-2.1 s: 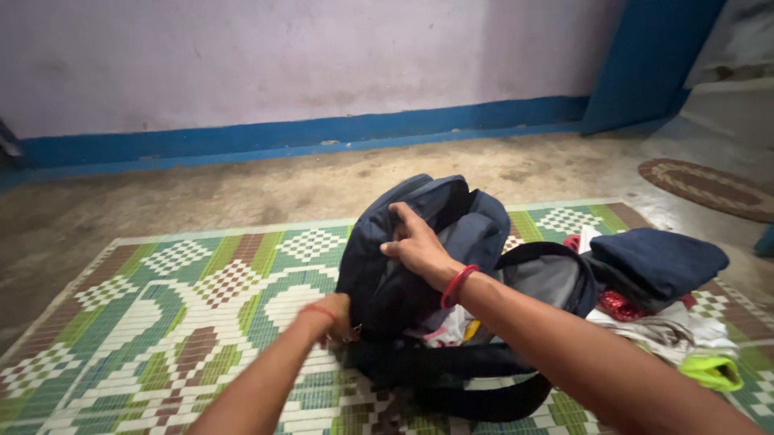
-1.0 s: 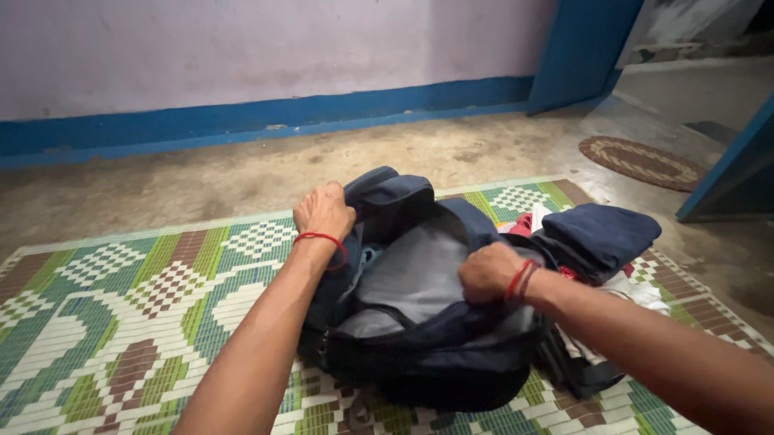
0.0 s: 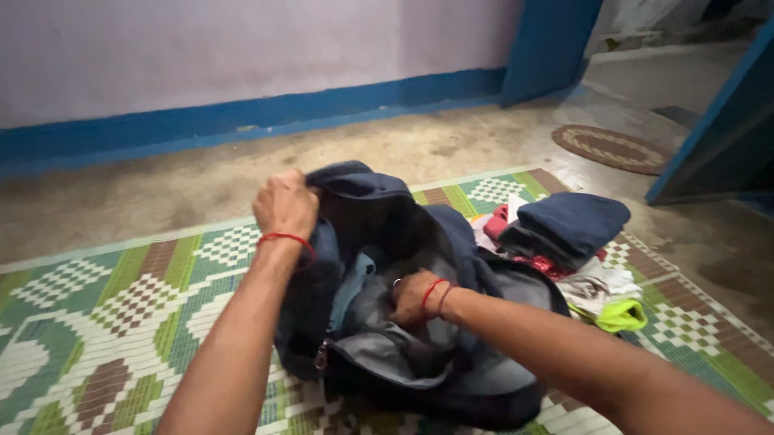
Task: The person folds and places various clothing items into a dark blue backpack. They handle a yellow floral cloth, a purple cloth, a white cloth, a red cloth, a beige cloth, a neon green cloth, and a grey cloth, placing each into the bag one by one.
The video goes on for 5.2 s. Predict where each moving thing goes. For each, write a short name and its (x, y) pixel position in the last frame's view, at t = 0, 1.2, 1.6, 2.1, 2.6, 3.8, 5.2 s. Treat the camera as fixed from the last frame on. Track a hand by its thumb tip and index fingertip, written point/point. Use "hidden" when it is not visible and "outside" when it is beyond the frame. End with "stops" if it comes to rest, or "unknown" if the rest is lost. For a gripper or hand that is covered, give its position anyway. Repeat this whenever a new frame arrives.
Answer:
dark blue backpack: (399, 302) (411, 298) (408, 292) (411, 297) (418, 309) (399, 307) (409, 308)
navy blue cloth: (574, 220) (581, 213) (585, 206) (599, 198) (533, 174) hidden (383, 339)
left hand: (311, 190)/(299, 190) (364, 210)/(343, 202) (365, 212)/(343, 203) (368, 216)/(348, 206) (338, 208)/(340, 201) (337, 185)/(336, 183) (358, 200)/(350, 194)
right hand: (391, 319)/(396, 302) (567, 209)/(596, 205) (533, 231)/(566, 199) (614, 197)/(622, 194) (584, 161)/(571, 170) (364, 337)/(367, 332) (399, 316)/(395, 303)

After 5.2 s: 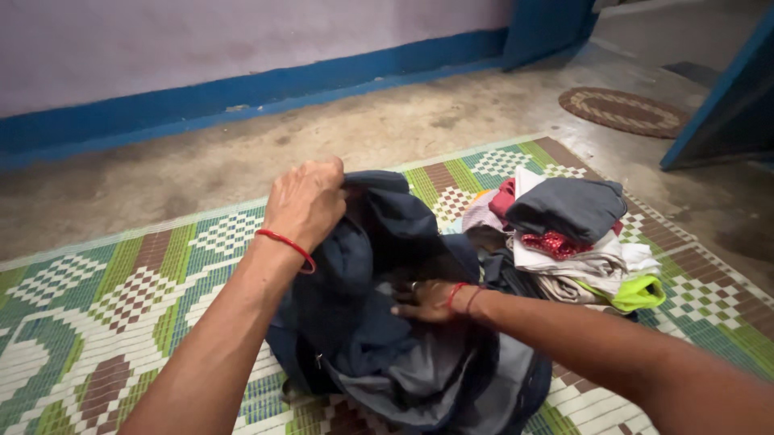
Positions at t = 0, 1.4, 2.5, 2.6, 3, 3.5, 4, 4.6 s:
dark blue backpack: (399, 308) (400, 295) (403, 312) (395, 322) (401, 308) (388, 306) (370, 306) (397, 307)
navy blue cloth: (375, 336) (350, 341) stops
dark grey cloth: (568, 208) (582, 205) (471, 149) (417, 200) (379, 319) (392, 302) (389, 303) (397, 319)
left hand: (339, 191)/(331, 185) (360, 197)/(342, 194) (327, 185)/(328, 173) (327, 188)/(326, 174) (313, 186)/(317, 170) (303, 177)/(305, 168) (327, 188)/(329, 183) (345, 197)/(329, 184)
right hand: (393, 309)/(389, 294) (518, 229)/(539, 194) (465, 223)/(482, 168) (434, 273)/(431, 233) (391, 326)/(365, 296) (382, 289)/(370, 288) (360, 253)/(361, 238) (360, 297)/(367, 277)

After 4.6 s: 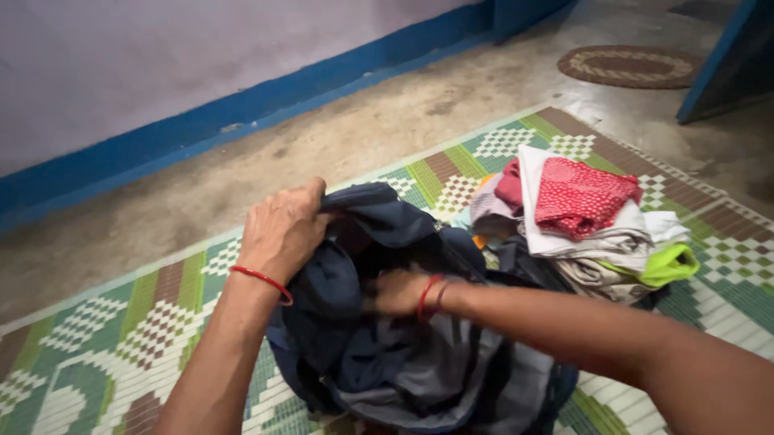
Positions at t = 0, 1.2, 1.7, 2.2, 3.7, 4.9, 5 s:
dark blue backpack: (399, 326) (409, 327) (412, 330) (412, 344) (385, 351) (414, 328) (421, 325)
red polka-dot cloth: (583, 197) (576, 200) (574, 190) (596, 165) (379, 275) (409, 260) (409, 260)
off-white cloth: (587, 242) (587, 242) (587, 242) (587, 242) (587, 242) (587, 242) (580, 211)
left hand: (331, 215)/(312, 204) (359, 231)/(335, 212) (358, 233)/(333, 212) (358, 235)/(335, 212) (329, 216)/(326, 202) (360, 228)/(335, 209) (362, 229)/(337, 210)
right hand: (364, 311)/(371, 287) (539, 249)/(540, 208) (542, 215)/(545, 196) (611, 137)/(609, 128) (384, 271)/(378, 265) (588, 195)/(587, 183) (605, 206)/(616, 206)

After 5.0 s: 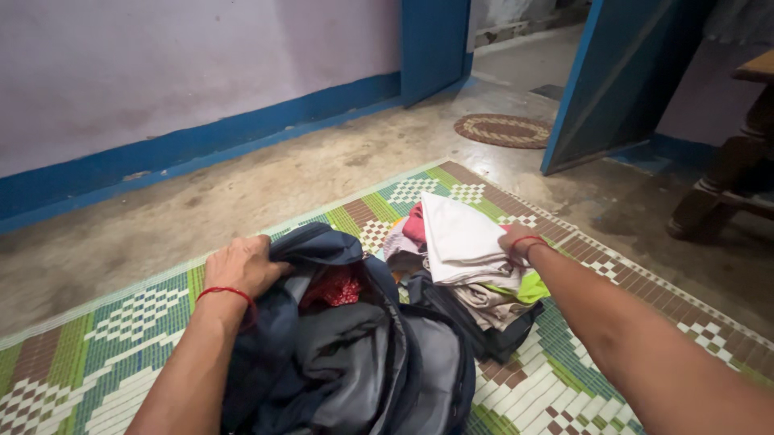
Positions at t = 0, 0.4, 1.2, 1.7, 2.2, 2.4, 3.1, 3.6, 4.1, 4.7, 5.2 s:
dark blue backpack: (345, 344) (341, 343) (228, 376) stops
off-white cloth: (463, 239) (461, 244) (350, 169) (199, 149) (200, 215) (184, 179) (253, 181) (244, 177) (239, 164) (284, 121) (318, 161)
left hand: (290, 270)/(264, 254) (293, 273)/(268, 256) (319, 242)/(271, 178) (154, 122)/(148, 111) (141, 111)/(132, 130) (198, 104)/(193, 129) (211, 133)/(231, 141) (207, 148)/(216, 138) (127, 100)/(194, 92) (267, 153)/(260, 131) (317, 181)/(305, 178)
right hand: (498, 237)/(506, 237) (481, 246)/(486, 249) (386, 127)/(377, 127) (298, 55)/(262, 75) (244, 127)/(256, 121) (234, 109)/(216, 135) (292, 121)/(274, 121) (287, 139)/(276, 127) (313, 84)/(317, 101) (358, 80)/(302, 88) (334, 162)/(332, 152)

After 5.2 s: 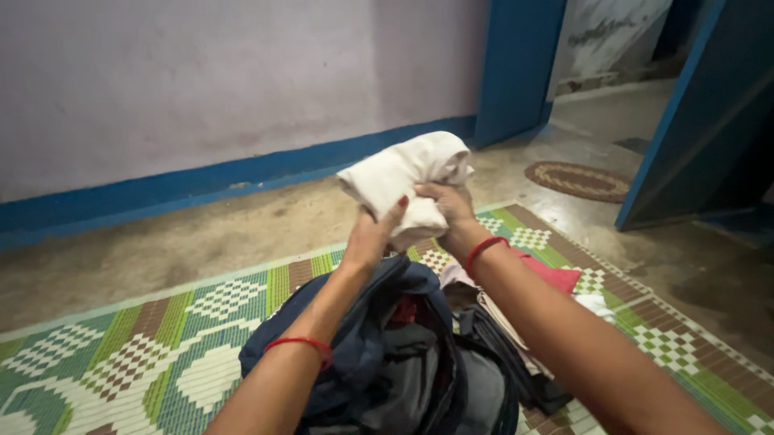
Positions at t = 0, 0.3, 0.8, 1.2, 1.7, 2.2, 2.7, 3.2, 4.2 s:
dark blue backpack: (381, 356) (377, 363) (384, 364) (361, 348) (365, 344) (375, 345) (387, 351) (389, 331) (398, 338)
off-white cloth: (408, 184) (443, 237) (425, 342) (369, 331) (376, 331) (401, 321) (363, 324) (369, 317) (369, 317)
coral red cloth: (550, 275) (550, 275) (550, 275) (550, 275) (550, 275) (550, 275) (550, 275) (516, 244) (559, 207)
left hand: (402, 201)/(390, 198) (390, 324)/(402, 277) (327, 266)/(331, 259) (329, 264)/(334, 258) (341, 268)/(342, 260) (369, 271)/(348, 269) (366, 264)/(340, 261) (355, 255)/(336, 253) (379, 287)/(352, 274)
right hand: (415, 187)/(414, 179) (455, 236)/(449, 232) (433, 328)/(428, 330) (376, 304)/(385, 303) (366, 297)/(368, 284) (350, 347)/(346, 332) (383, 346)/(374, 324) (527, 283)/(527, 245) (562, 213)/(548, 205)

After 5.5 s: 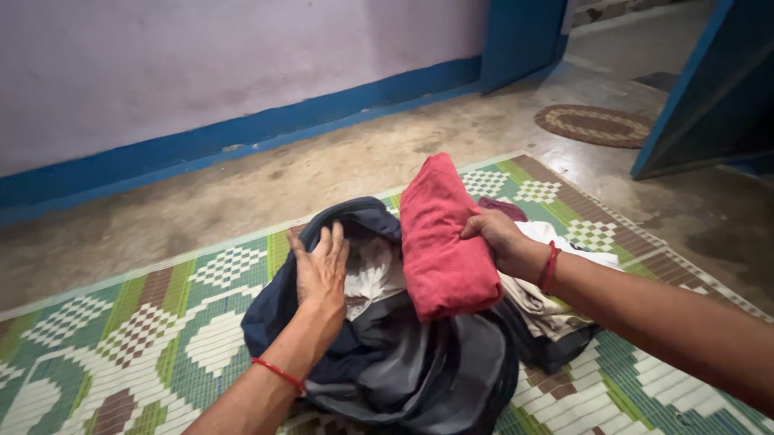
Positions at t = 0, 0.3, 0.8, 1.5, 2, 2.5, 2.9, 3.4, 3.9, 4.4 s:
dark blue backpack: (381, 332) (387, 329) (387, 332) (376, 327) (366, 315) (368, 315) (367, 318) (343, 303) (372, 319) (374, 313)
coral red cloth: (444, 242) (432, 243) (410, 257) (342, 305) (354, 301) (363, 298) (346, 312) (361, 303) (378, 293) (378, 293)
left hand: (342, 282)/(347, 232) (294, 261)/(315, 216) (290, 247)/(313, 213) (296, 257)/(320, 215) (311, 271)/(315, 259) (315, 271)/(319, 248) (343, 254)/(339, 247) (389, 305)/(393, 304) (396, 286)/(383, 288) (321, 222)/(326, 225)
right hand: (464, 234)/(459, 219) (455, 242)/(449, 223) (439, 256)/(429, 230) (380, 349)/(342, 316) (342, 366)/(316, 341) (318, 349)/(312, 331) (364, 331)/(356, 285) (350, 319)/(347, 289) (391, 323)/(374, 304) (566, 236)/(564, 223)

